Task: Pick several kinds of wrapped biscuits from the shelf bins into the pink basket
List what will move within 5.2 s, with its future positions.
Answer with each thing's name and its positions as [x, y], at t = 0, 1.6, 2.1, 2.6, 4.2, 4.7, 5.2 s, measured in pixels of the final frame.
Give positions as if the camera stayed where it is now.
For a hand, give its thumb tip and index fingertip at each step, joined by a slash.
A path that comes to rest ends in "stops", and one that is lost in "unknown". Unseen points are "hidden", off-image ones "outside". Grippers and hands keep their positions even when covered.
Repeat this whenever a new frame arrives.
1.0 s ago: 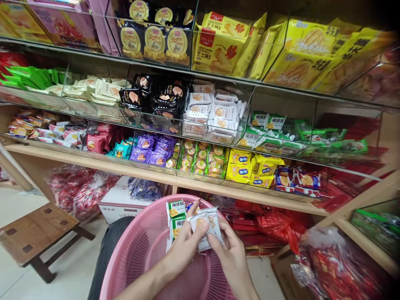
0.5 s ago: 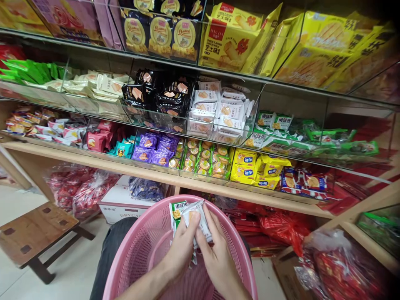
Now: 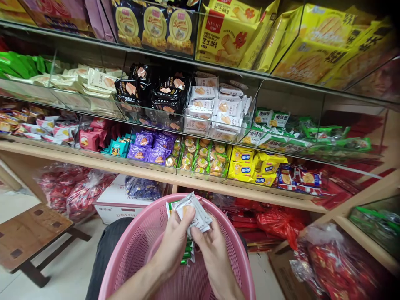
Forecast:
pink plastic basket: [176, 262] [178, 274] [179, 278] [178, 279] [172, 260] [172, 260] [181, 213]
stack of white biscuit packets: [193, 214] [209, 280] [209, 278] [209, 276] [202, 264] hidden hidden
left hand: [194, 208]/[195, 203] [220, 280]/[214, 279] unknown
right hand: [197, 228]/[200, 207] [232, 243]/[232, 224] [234, 239]/[235, 225] [235, 240]/[233, 227] [216, 273]/[204, 263] unknown

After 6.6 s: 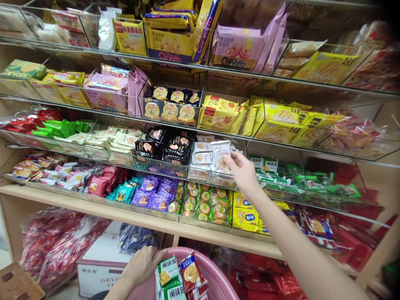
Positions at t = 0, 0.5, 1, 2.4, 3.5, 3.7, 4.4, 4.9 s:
pink plastic basket: [178, 281] outside outside outside outside outside outside [182, 293]
pair of white biscuit packets: [222, 156] [201, 241] [192, 257] outside outside outside outside hidden
left hand: [164, 249]/[156, 262] [172, 240]/[172, 240] [195, 257]/[197, 242] [166, 236]/[164, 233] [166, 244]/[168, 243] [166, 246]/[168, 245] [166, 245]/[163, 259] [166, 245]/[164, 258]
right hand: [224, 159]/[221, 154] [209, 240]/[202, 240] [199, 251]/[193, 246] outside outside outside outside [242, 201]/[242, 195]

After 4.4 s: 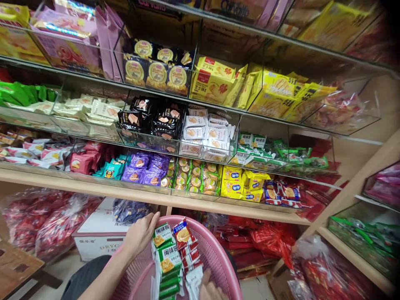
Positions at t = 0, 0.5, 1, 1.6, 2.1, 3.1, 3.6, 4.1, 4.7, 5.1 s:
pink plastic basket: [175, 268] [175, 249] [172, 235] [173, 232] [172, 233] [172, 233] [173, 233] [171, 234] [170, 241] [169, 242]
pair of white biscuit packets: hidden hidden hidden hidden hidden [197, 110] [192, 123] [190, 127] stops
right hand: outside/[206, 271] [231, 171]/[231, 167] [216, 128]/[215, 118] [194, 124]/[190, 114] [194, 123]/[189, 114] [202, 122]/[200, 107] [201, 128]/[195, 115] [198, 133]/[190, 123] [194, 137]/[189, 131] [195, 136]/[187, 125]

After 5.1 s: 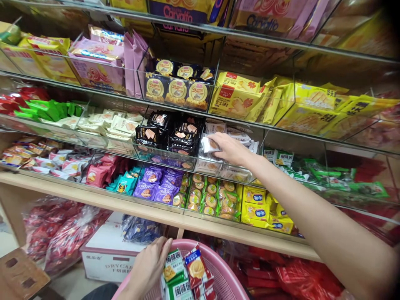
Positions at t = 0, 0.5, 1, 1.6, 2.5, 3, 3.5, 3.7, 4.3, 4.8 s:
pink plastic basket: [181, 277] [181, 283] outside outside outside stops
pair of white biscuit packets: [209, 145] [217, 129] [231, 162] outside outside outside outside outside outside outside
right hand: [214, 152]/[206, 140] [213, 141]/[216, 123] [225, 178]/[227, 149] outside/[225, 278] outside outside/[231, 272] unknown

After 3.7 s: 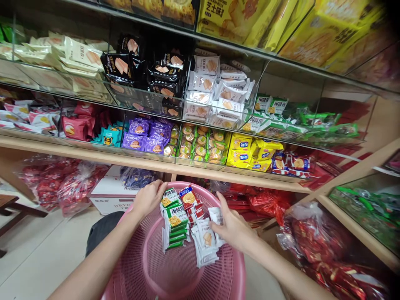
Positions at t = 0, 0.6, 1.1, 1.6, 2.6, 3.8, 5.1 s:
stack of white biscuit packets: [206, 252] [206, 252] [206, 252] [206, 252] [205, 256] [207, 240] [209, 237]
pair of white biscuit packets: [204, 236] [204, 236] [204, 236] [204, 236] [202, 238] [214, 233] [214, 233]
pair of white biscuit packets: [216, 225] [205, 229] [199, 234] [209, 234] [206, 229] [220, 232] [220, 232]
right hand: [213, 223]/[218, 193] [208, 240]/[211, 202] [200, 247]/[206, 206] [211, 246]/[217, 206] [199, 241]/[217, 205] [195, 269]/[188, 260] [202, 271]/[197, 260]

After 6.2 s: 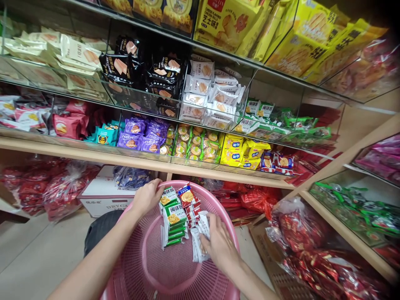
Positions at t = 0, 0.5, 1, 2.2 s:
pair of white biscuit packets: [204, 225] [205, 225] [204, 226] [201, 233]
right hand: [206, 234]/[205, 217] [204, 237]/[213, 205] [202, 237]/[217, 205] [195, 252]/[210, 215]

